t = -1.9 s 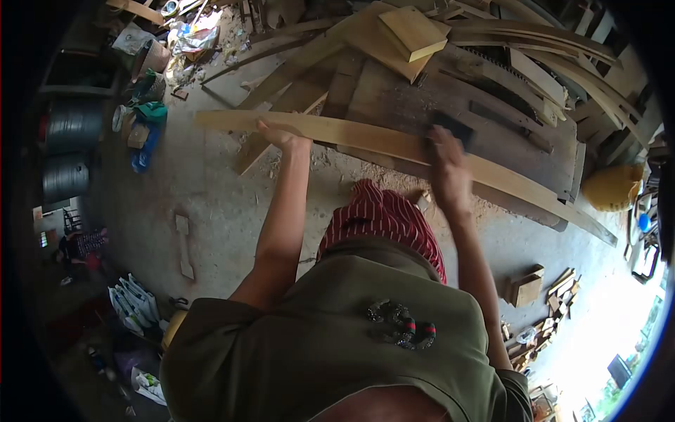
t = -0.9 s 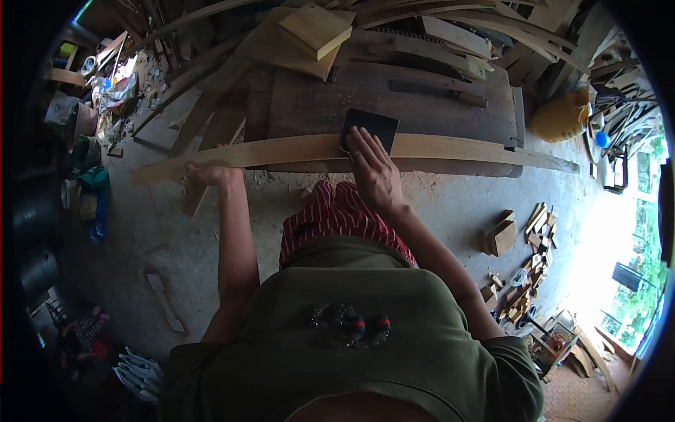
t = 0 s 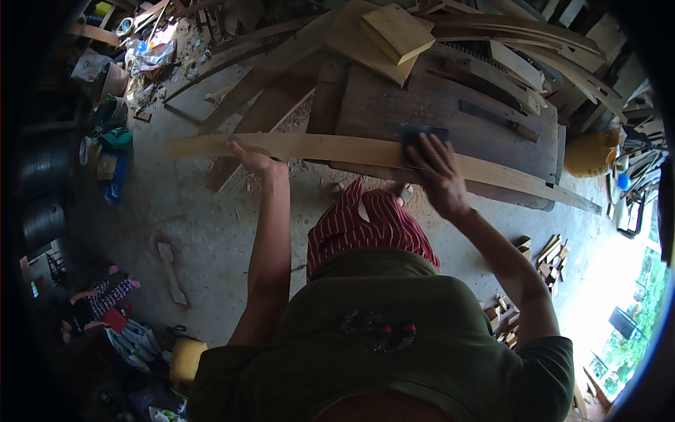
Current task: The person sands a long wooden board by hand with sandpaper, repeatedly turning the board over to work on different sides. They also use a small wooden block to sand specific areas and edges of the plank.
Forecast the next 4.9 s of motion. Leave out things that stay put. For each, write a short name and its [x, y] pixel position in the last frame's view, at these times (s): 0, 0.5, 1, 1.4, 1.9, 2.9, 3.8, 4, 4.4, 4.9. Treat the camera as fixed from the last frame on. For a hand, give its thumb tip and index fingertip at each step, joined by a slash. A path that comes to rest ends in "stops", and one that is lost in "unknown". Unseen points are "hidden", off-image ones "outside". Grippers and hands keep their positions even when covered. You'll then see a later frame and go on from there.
long notched wooden board: [395, 154] [378, 156] [405, 162] [393, 158] [441, 164] [453, 164] [520, 179] [516, 173] [519, 174] [533, 180]
black square of sandpaper: [425, 146] [379, 130] [292, 136] [241, 124] [414, 138] [565, 195] [578, 198] [561, 175] [573, 186] [579, 189]
left hand: [227, 146]/[240, 139] [225, 150]/[235, 139] [228, 156]/[242, 131] [225, 157]/[244, 133] [226, 152]/[244, 133] [265, 137]/[257, 148] [478, 182]/[483, 155] [471, 175]/[473, 148] [469, 174]/[472, 148] [507, 185]/[516, 159]
right hand: [416, 172]/[410, 147] [374, 164]/[354, 134] [313, 170]/[285, 152] [254, 161]/[235, 147] [396, 167]/[387, 137] [546, 194]/[558, 182] [569, 197]/[577, 190] [548, 186]/[557, 172] [560, 186]/[564, 174] [565, 193]/[572, 181]

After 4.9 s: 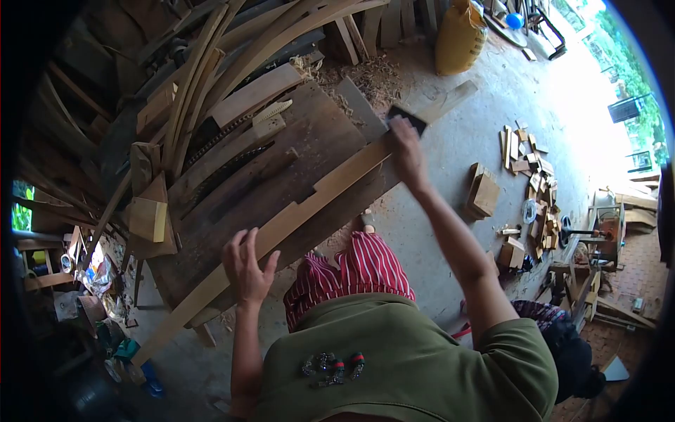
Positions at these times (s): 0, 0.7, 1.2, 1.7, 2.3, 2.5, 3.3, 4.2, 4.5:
long notched wooden board: [309, 207] [348, 172] [343, 175] [297, 202] [310, 204] [317, 207] [283, 199] [292, 193] [292, 191]
black square of sandpaper: [406, 121] [415, 116] [431, 98] [470, 73] [468, 72] [475, 75] [464, 69] [377, 108] [395, 98]
left hand: [278, 250]/[256, 227] [334, 198]/[312, 177] [335, 198]/[310, 177] [273, 225]/[246, 225] [183, 291]/[192, 321] [181, 295]/[184, 307] [173, 300]/[175, 300] [239, 218]/[240, 221] [238, 218]/[240, 222]
right hand: [394, 146]/[387, 125] [424, 130]/[413, 113] [440, 115]/[431, 99] [457, 74]/[454, 65] [461, 76]/[464, 67] [471, 83]/[475, 77] [460, 69]/[457, 72] [393, 129]/[378, 112] [403, 122]/[392, 102]

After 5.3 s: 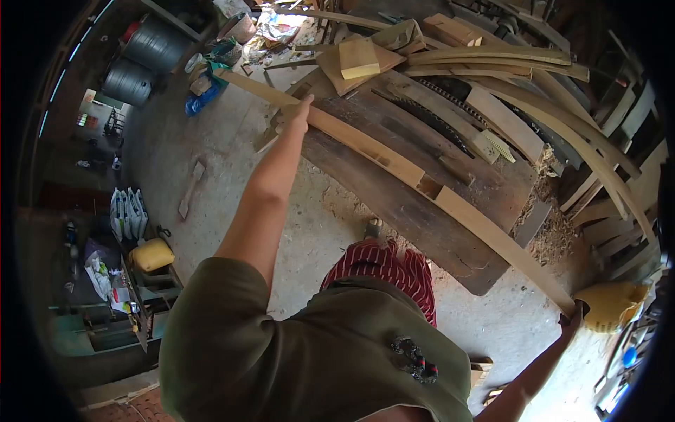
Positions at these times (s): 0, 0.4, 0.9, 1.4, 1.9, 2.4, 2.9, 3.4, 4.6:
long notched wooden board: [425, 185] [427, 180] [436, 190] [422, 186] [423, 185] [424, 187] [425, 190] [417, 198] [413, 198]
black square of sandpaper: [581, 309] [584, 307] [583, 305] [496, 232] [524, 250] [527, 240] [524, 250] [532, 292] [523, 279]
left hand: [307, 98]/[287, 105] [300, 104]/[298, 105] [353, 119]/[350, 109] [373, 127]/[366, 134] [370, 125]/[366, 133] stops
right hand: [579, 302]/[574, 305] [584, 310]/[580, 305] [572, 308]/[582, 299] [488, 255]/[497, 234] [515, 269]/[524, 251] [515, 259]/[520, 241] [499, 248]/[500, 235] [514, 292]/[522, 276] [510, 286]/[506, 274]

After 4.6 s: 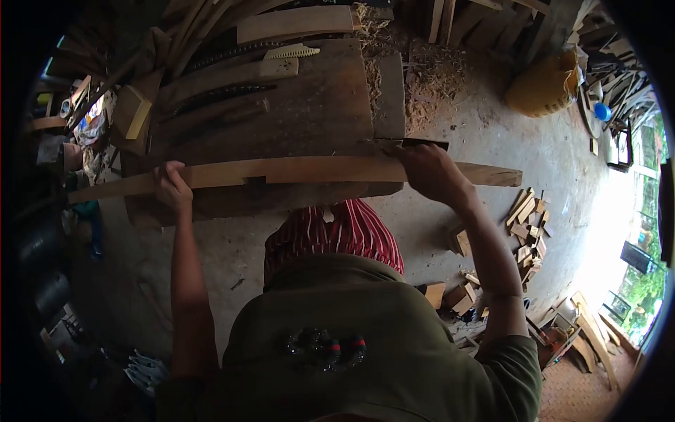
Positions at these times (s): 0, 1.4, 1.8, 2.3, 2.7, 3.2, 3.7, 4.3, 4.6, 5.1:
long notched wooden board: [262, 170] [253, 149] [252, 155] [238, 158] [201, 162] [197, 163] [204, 169] [220, 167] [234, 167] [273, 168]
black square of sandpaper: [425, 146] [532, 138] [532, 143] [394, 139] [241, 149] [208, 157] [240, 181] [264, 180] [284, 151] [443, 177]
left hand: [170, 164]/[179, 165] [114, 181]/[117, 184] [118, 185]/[111, 194] [122, 177]/[113, 185] [118, 192]/[112, 196] [124, 190]/[111, 193] [139, 176]/[132, 163] [144, 174]/[137, 161] [192, 159]/[194, 157] [190, 159]/[198, 162]
right hand: [416, 163]/[402, 155] [519, 147]/[524, 138] [527, 147]/[527, 140] [395, 162]/[387, 142] [263, 172]/[236, 157] [214, 172]/[189, 158] [249, 199]/[217, 186] [269, 204]/[236, 182] [297, 174]/[274, 149] [437, 199]/[435, 172]

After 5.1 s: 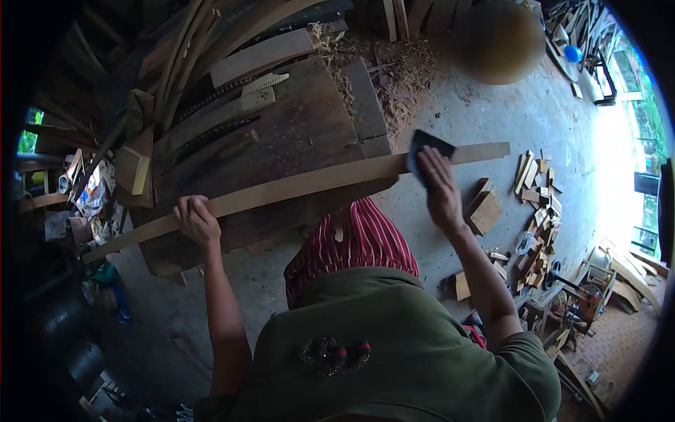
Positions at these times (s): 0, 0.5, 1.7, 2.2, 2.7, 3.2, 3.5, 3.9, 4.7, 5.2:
long notched wooden board: [274, 191] [307, 182] [269, 193] [261, 192] [262, 196] [260, 195] [261, 197] [254, 197] [216, 221] [168, 242]
black square of sandpaper: [430, 156] [510, 141] [513, 119] [510, 112] [495, 108] [455, 122] [425, 136] [523, 127] [213, 212] [152, 247]
left hand: [197, 198]/[204, 201] [197, 198]/[204, 201] [146, 228]/[146, 237] [149, 236]/[148, 241] [179, 218]/[161, 213] [310, 163]/[307, 157] [306, 160]/[303, 163] [304, 161]/[303, 165] [150, 257]/[139, 252] [146, 267]/[137, 260]
right hand: [432, 178]/[421, 153] [502, 155]/[502, 139] [505, 126]/[509, 121] [497, 116]/[503, 111] [487, 121]/[490, 105] [452, 141]/[445, 119] [438, 152]/[433, 125] [516, 134]/[518, 127] [239, 222]/[209, 216] [174, 247]/[154, 254]

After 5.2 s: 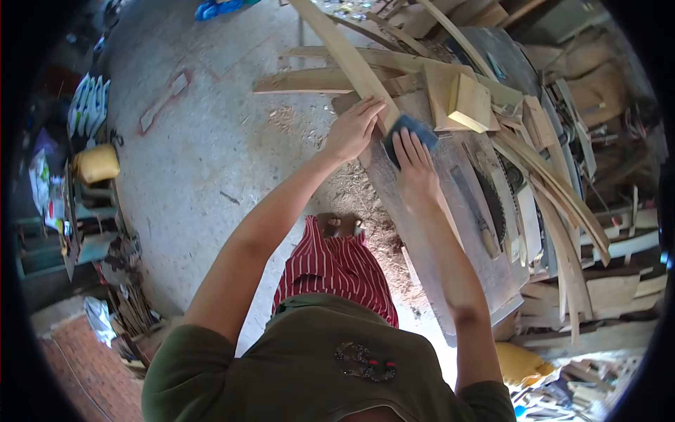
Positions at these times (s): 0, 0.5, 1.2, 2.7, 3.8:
long notched wooden board: [422, 174] [440, 227] [376, 97] [330, 27] [373, 90]
black square of sandpaper: [409, 140] [406, 134] [366, 74] [305, 8] [332, 23]
left hand: [375, 117]/[383, 102] [317, 128]/[320, 115] [298, 38]/[312, 43] outside outside
right hand: [410, 175]/[402, 143] [405, 162]/[393, 131] [365, 98]/[343, 77] [299, 20]/[285, 8] [307, 30]/[315, 10]

